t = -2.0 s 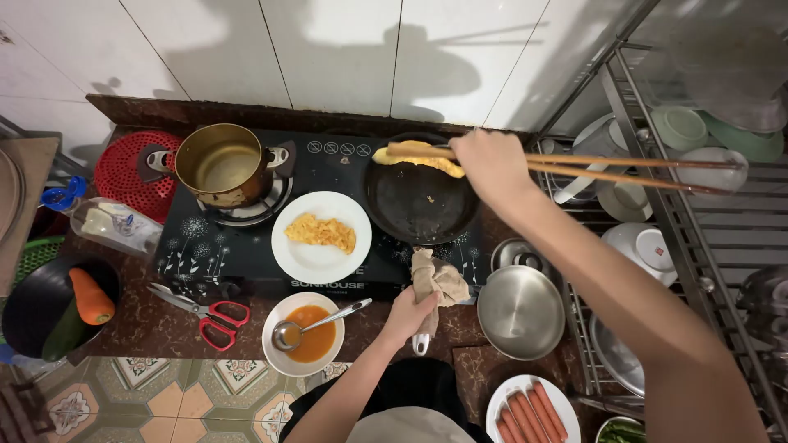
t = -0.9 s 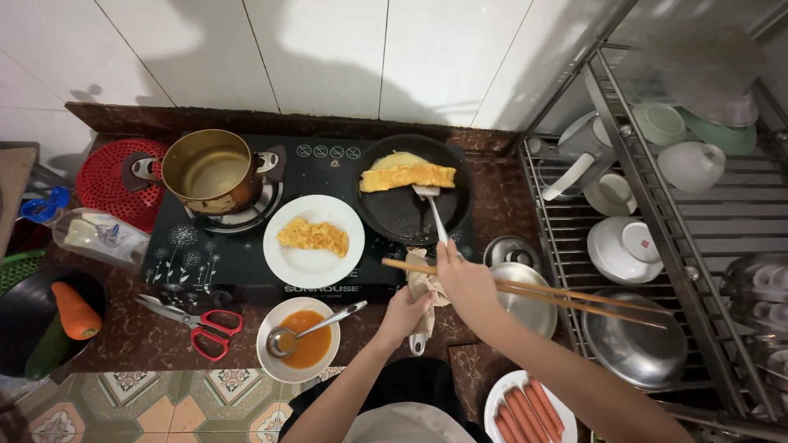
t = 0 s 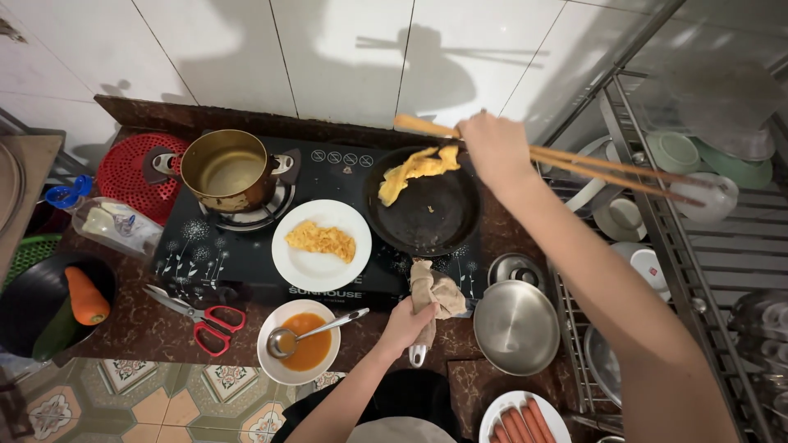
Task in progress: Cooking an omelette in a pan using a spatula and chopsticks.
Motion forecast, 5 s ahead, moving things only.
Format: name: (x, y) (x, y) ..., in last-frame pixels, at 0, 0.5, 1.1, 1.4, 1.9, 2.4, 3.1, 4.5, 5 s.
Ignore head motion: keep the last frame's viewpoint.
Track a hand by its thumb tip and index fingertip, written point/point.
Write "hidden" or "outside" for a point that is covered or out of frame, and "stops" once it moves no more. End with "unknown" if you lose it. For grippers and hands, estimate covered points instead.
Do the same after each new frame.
long wooden chopsticks: (552, 156) (547, 148) (556, 172) (543, 218) (537, 194) (550, 270) (517, 291) (515, 289) (502, 259)
metal spatula: (448, 140) (444, 138) (437, 167) (438, 160) (441, 150) (445, 221) (435, 229) (429, 226) (434, 206)
folded omelette: (416, 169) (416, 168) (412, 179) (412, 177) (417, 171) (414, 185) (414, 183) (416, 184) (416, 176)
right hand: (472, 137)/(466, 137) (472, 132)/(466, 130) (465, 162)/(459, 160) (462, 207)/(458, 199) (481, 171)/(464, 154) (479, 248)/(467, 233) (457, 281)/(445, 254) (448, 269)/(440, 252) (454, 243)/(441, 213)

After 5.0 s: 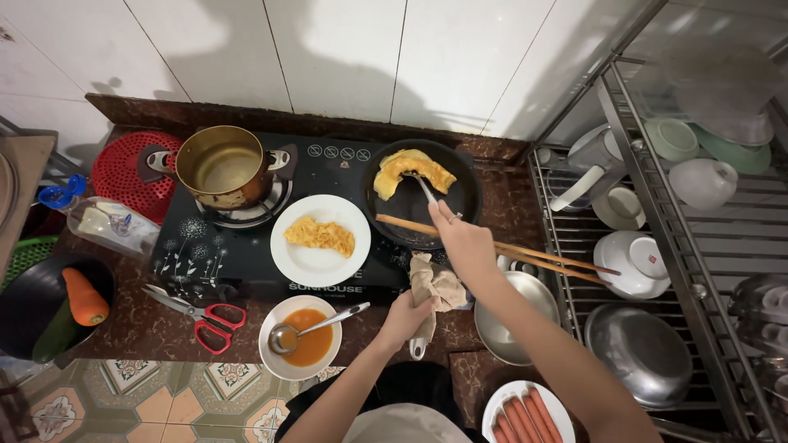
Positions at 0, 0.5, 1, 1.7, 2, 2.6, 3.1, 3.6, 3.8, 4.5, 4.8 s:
long wooden chopsticks: (499, 247) (471, 292) (498, 297) (531, 313) (526, 309) (465, 232) (428, 200) (458, 228) (458, 224) (584, 346) outside
metal spatula: (430, 197) (441, 208) (445, 208) (458, 222) (429, 232) (377, 221) (334, 211) (365, 217) (364, 212) (506, 253) (566, 339)
folded omelette: (411, 167) (412, 169) (402, 165) (399, 173) (347, 199) (331, 240) (311, 237) (317, 238) (319, 238) (337, 242) (337, 242)
beige cloth: (435, 287) (436, 287) (434, 287) (434, 286) (438, 286) (441, 282) (441, 281) (443, 283) (443, 284) (444, 288) (467, 300)
left hand: (436, 298)/(432, 301) (437, 298)/(436, 299) (435, 303)/(428, 298) (427, 307)/(427, 299) (430, 309)/(428, 299) (429, 305)/(425, 295) (428, 306)/(425, 295) (430, 307)/(425, 297) (431, 309)/(427, 298) (427, 309)/(424, 295) (478, 321)/(479, 311)
right hand: (450, 233)/(437, 204) (457, 230)/(456, 217) (475, 235)/(468, 224) (500, 260)/(491, 247) (483, 259)/(470, 247) (403, 209)/(396, 207) (351, 187)/(351, 193) (391, 198)/(388, 202) (395, 193)/(389, 196) (557, 308)/(552, 286) (607, 427)/(605, 403)

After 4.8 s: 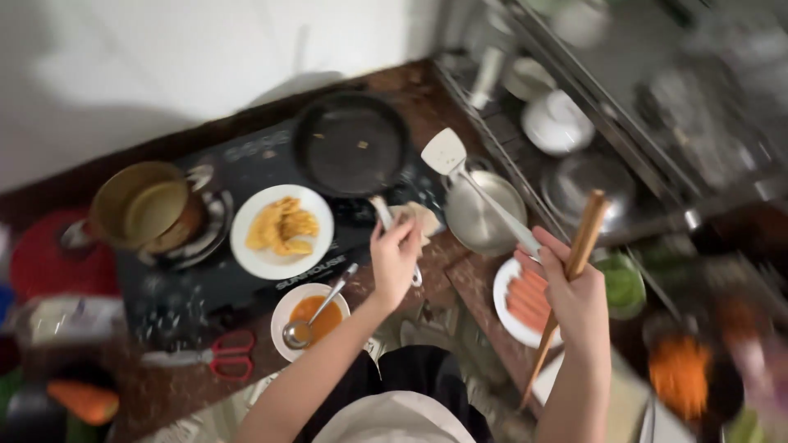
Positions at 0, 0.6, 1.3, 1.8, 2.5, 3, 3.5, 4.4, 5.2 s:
long wooden chopsticks: (564, 293) outside outside outside outside (588, 375) (589, 350) (674, 399) (683, 382)
metal spatula: (489, 202) outside outside outside (606, 344) (459, 287) (471, 256) (563, 266) (565, 254)
beige cloth: (416, 223) (562, 340) (569, 349) (557, 360) (560, 389) stops
clear oil bottle with blue cap: (64, 322) (64, 322) (64, 322) (64, 322) (64, 322) (64, 322) (23, 346) (220, 96) (281, 59)
left hand: (418, 228)/(415, 220) (589, 332)/(586, 322) (595, 387)/(597, 374) (548, 405)/(573, 377) (280, 382)/(286, 368) (138, 396)/(95, 414) (16, 344)/outside (281, 129)/(299, 102) (308, 98)/(341, 81)
right hand: (544, 250)/(538, 234) outside outside outside outside/(694, 425) (541, 363)/(534, 334) (548, 327)/(543, 298) (642, 360)/(636, 334) (651, 347)/(641, 320)

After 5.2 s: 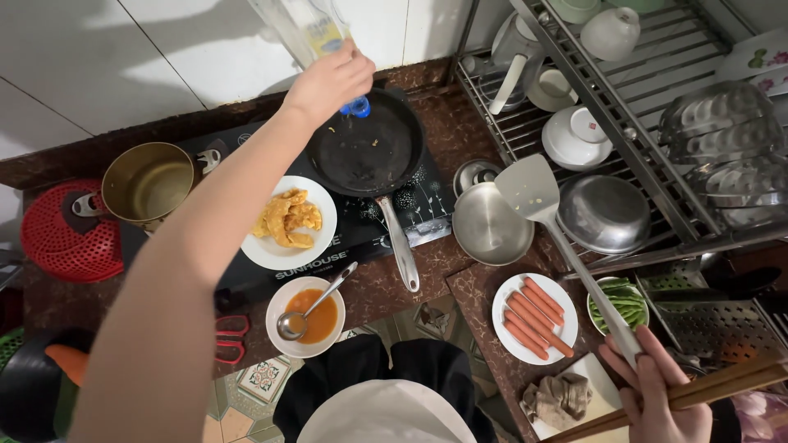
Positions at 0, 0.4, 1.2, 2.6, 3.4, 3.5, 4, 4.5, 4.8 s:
long wooden chopsticks: (675, 397) (679, 396) (688, 399) (660, 392) (636, 356) (603, 325) (453, 194) (452, 193) (492, 184)
metal spatula: (571, 258) (574, 261) (580, 264) (562, 266) (541, 244) (521, 220) (392, 143) (383, 142) (417, 146)
clear oil bottle with blue cap: (310, 37) (328, 32) (351, 32) (289, 55) (268, 75) (257, 93) (234, 74) (249, 75) (284, 79)
left hand: (332, 77)/(365, 63) (330, 79)/(369, 68) (347, 81)/(380, 80) (331, 105)/(353, 87) (322, 114)/(339, 94) (314, 110)/(328, 89) (298, 106)/(315, 77) (307, 109)/(319, 83) (322, 126)/(337, 110)
right hand: (647, 360)/(640, 332) (649, 362)/(643, 334) (653, 364)/(645, 337) (632, 356)/(626, 331) (610, 327)/(604, 303) (587, 282)/(581, 261) (432, 149)/(429, 145) (428, 151)/(422, 146) (456, 156)/(450, 154)

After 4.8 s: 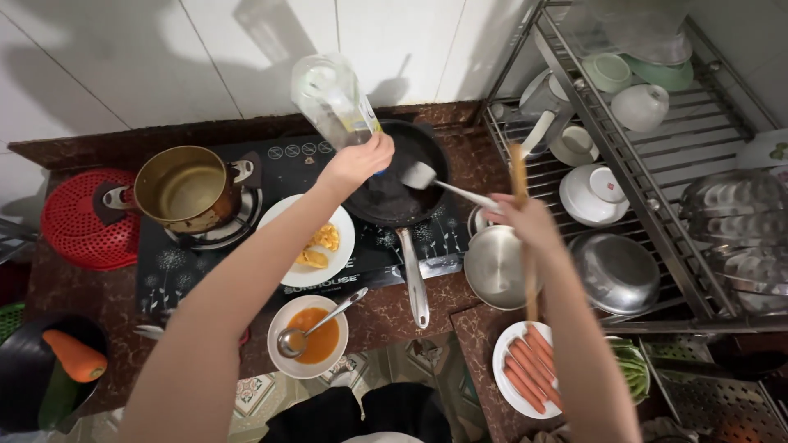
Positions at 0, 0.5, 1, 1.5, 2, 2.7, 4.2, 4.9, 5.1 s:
long wooden chopsticks: (526, 240) (526, 272) (531, 281) (523, 290) (494, 317) (483, 253) (359, 367) (330, 403) (348, 322)
metal spatula: (456, 191) (455, 206) (469, 197) (477, 185) (462, 188) (448, 207) (317, 261) (298, 268) (312, 279)
clear oil bottle with blue cap: (339, 108) (374, 106) (285, 136) outside (58, 287) (55, 281) (62, 282) stops
white bowl of beaten egg: (308, 336) (308, 336) (308, 336) (308, 336) (308, 336) (308, 336) (305, 340) (220, 384) (216, 364)
small steel ladle: (318, 326) (318, 326) (318, 326) (318, 326) (318, 326) (318, 326) (318, 326) (232, 371) (236, 348)
left hand: (367, 157)/(385, 144) (380, 154)/(401, 149) (320, 143)/(303, 84) outside (76, 285)/(17, 281) (86, 290)/outside (267, 343)/(283, 337) (169, 388)/(189, 381) (154, 367)/(182, 357)
right hand: (494, 207)/(486, 203) (499, 222)/(493, 214) (516, 229)/(510, 218) (520, 227)/(518, 217) (499, 244)/(495, 231) (468, 263)/(466, 247) (322, 340)/(301, 318) (303, 374)/(283, 345) (321, 325)/(342, 301)

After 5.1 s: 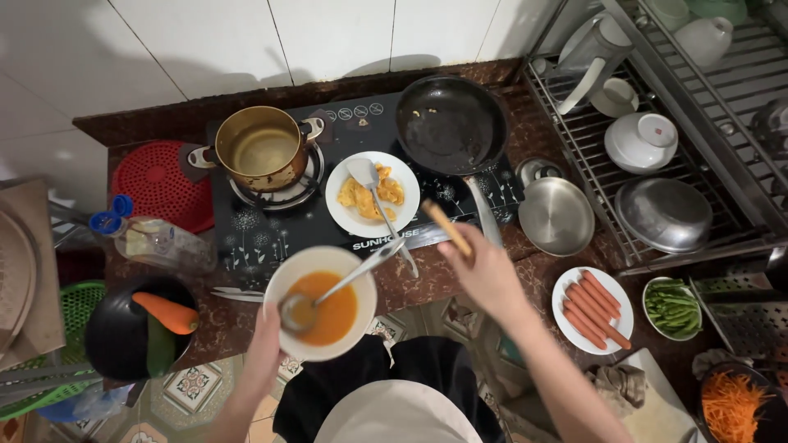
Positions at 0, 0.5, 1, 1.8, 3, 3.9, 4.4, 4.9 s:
long wooden chopsticks: (462, 244) (538, 139) (548, 69) (582, 44) (573, 23) (539, 95) (568, 56) (544, 45)
white bowl of beaten egg: (320, 303) (445, 151) (489, 78) (467, 67) (445, 56) (459, 67) (442, 65) (446, 67)
small steel ladle: (336, 288) (457, 144) (531, 64) (516, 47) (552, 42) (493, 82) (527, 59) (521, 21)
left hand: (269, 305)/(284, 300) (380, 151)/(384, 151) (429, 82)/(419, 101) (412, 75)/(395, 95) (392, 61)/(370, 79) (410, 66)/(389, 86) (394, 62)/(369, 84) (394, 67)/(376, 89)
right hand: (440, 247)/(450, 227) (505, 110)/(493, 117) (549, 78)/(545, 58) outside/(558, 8) (572, 39)/(575, 22) (526, 45)/(518, 56) (552, 32)/(546, 33) (542, 46)/(540, 23)

